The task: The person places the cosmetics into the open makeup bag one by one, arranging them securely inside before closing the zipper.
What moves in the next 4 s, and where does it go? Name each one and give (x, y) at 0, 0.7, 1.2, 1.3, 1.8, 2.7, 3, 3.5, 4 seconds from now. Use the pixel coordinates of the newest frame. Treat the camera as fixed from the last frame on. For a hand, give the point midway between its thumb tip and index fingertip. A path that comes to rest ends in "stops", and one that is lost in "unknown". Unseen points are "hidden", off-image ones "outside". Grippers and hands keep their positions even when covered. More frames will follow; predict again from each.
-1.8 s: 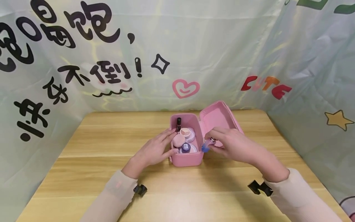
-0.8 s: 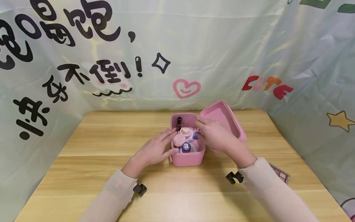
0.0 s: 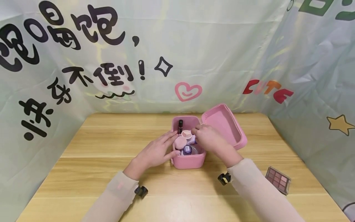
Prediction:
right hand: (198, 136) (198, 137) (198, 138) (199, 138) (204, 138) (231, 146) (242, 149) (255, 153) (259, 161)

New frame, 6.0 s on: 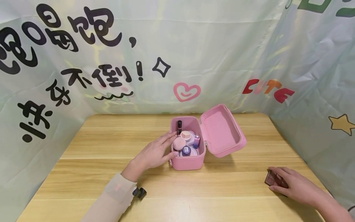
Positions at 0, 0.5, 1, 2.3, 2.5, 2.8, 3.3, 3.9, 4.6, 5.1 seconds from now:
eyeshadow palette: (276, 180) (274, 178) (264, 176) (223, 170) (218, 164) (209, 155) (198, 144) (188, 139) (183, 138) (181, 139)
right hand: (273, 180) (270, 177) (260, 176) (219, 171) (214, 167) (206, 156) (195, 144) (186, 139) (183, 138) (180, 140)

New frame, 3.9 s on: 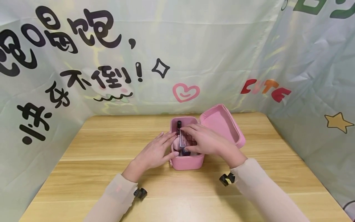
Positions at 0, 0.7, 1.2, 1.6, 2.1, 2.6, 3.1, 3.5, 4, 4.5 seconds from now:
eyeshadow palette: (188, 139) (183, 138) (180, 139) stops
right hand: (186, 138) (183, 138) (180, 140) (181, 139) (185, 135) (193, 131) (207, 130) (218, 133) (234, 136) (237, 138)

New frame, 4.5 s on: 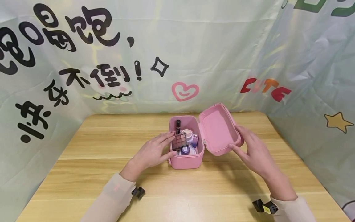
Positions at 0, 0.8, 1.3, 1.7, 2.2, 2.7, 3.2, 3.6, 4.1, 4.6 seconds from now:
right hand: (236, 137) (228, 133) (217, 131) (209, 132) (197, 133) (189, 136) (182, 145) (178, 149) (188, 146) (201, 144)

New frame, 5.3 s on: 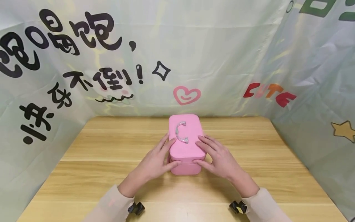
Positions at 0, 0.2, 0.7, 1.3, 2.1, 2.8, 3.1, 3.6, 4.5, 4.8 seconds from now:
left hand: (181, 151) (183, 153) (189, 156) (189, 156) (189, 157) (189, 157) (189, 157) stops
right hand: (199, 153) (199, 153) (211, 141) (209, 149) (209, 152) (211, 151) (212, 154) (212, 161) (211, 165) (206, 169)

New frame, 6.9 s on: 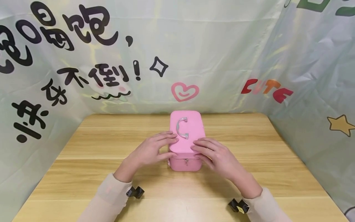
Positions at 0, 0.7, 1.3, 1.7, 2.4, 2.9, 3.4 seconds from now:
left hand: (179, 149) (187, 156) (181, 148) (173, 138) (171, 141) (172, 146) (173, 149)
right hand: (197, 153) (208, 149) (201, 152) (193, 156) (198, 155) (201, 153) (203, 150)

